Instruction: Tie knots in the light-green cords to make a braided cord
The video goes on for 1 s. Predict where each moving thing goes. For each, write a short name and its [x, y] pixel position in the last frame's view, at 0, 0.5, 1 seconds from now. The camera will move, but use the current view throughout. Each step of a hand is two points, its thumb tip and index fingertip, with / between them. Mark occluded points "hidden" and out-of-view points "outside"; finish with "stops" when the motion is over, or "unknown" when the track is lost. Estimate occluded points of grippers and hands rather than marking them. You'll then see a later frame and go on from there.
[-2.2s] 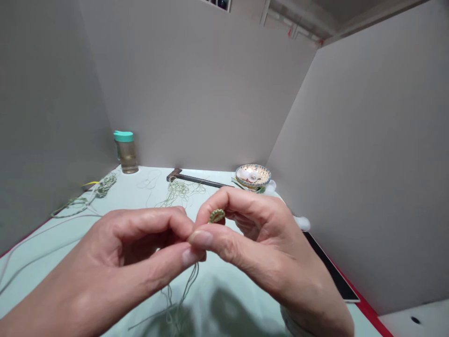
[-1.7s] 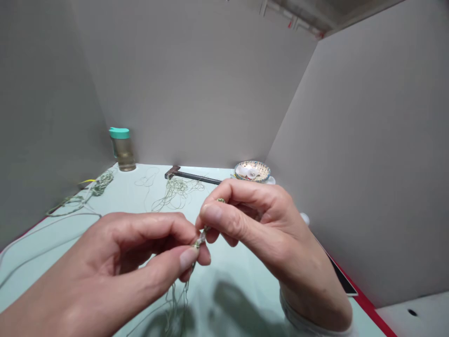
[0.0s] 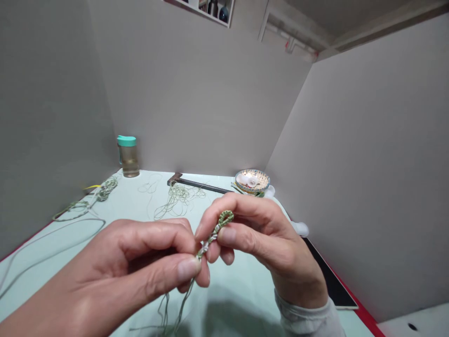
light-green braided cord with loose strands: [201, 254] [204, 264] [205, 257]
left hand: [206, 258]/[194, 299] [211, 263]/[205, 306] [203, 246]/[196, 273]
right hand: [215, 231]/[198, 238] [198, 225]/[211, 243] [198, 228]/[221, 246]

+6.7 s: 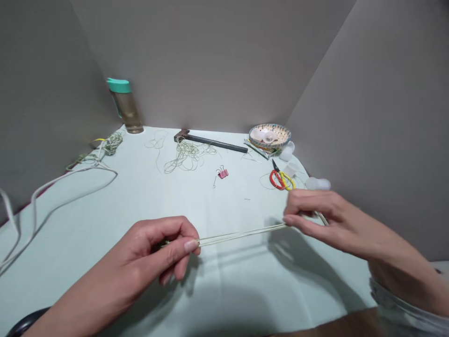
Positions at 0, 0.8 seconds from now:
light-green braided cord with loose strands: [214, 239] [200, 240]
left hand: [200, 234]/[185, 267] [204, 236]/[197, 262]
right hand: [281, 215]/[291, 230] [204, 236]/[209, 244]

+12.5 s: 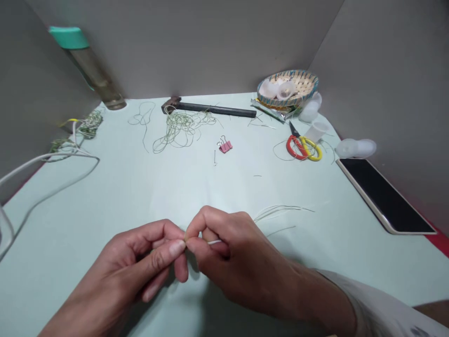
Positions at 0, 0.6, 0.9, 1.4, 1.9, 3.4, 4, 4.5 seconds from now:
light-green braided cord with loose strands: [187, 242] [183, 247] [186, 250] [164, 278] [164, 268] [153, 281] [142, 285] [176, 275]
left hand: [184, 240]/[181, 273] [169, 244]/[156, 276] [153, 256]/[145, 284] [156, 269]/[145, 302] [137, 269]/[127, 300] [134, 280]/[114, 323] [122, 286]/[110, 322] [151, 280]/[143, 313]
right hand: [192, 242]/[197, 255] [219, 236]/[226, 247] [288, 217]/[296, 230] [164, 264]/[153, 258] [255, 165]/[255, 170] [193, 309]/[155, 310] [165, 261]/[169, 275] [270, 240]/[270, 256]

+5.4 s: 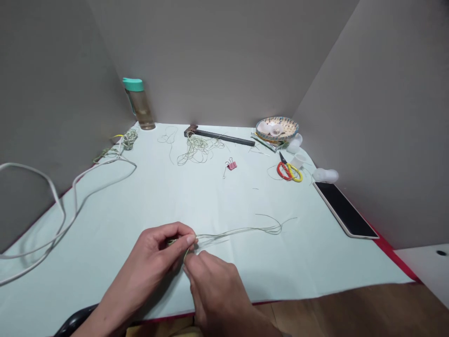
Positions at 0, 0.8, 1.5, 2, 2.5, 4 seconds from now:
left hand: [198, 234]/[195, 250] [200, 241]/[199, 252] [187, 248]/[198, 229] unknown
right hand: [197, 271]/[183, 272] [206, 231]/[207, 244] [200, 225]/[207, 235] [195, 237]/[201, 243] [201, 237]/[205, 243] [206, 254]/[201, 259]

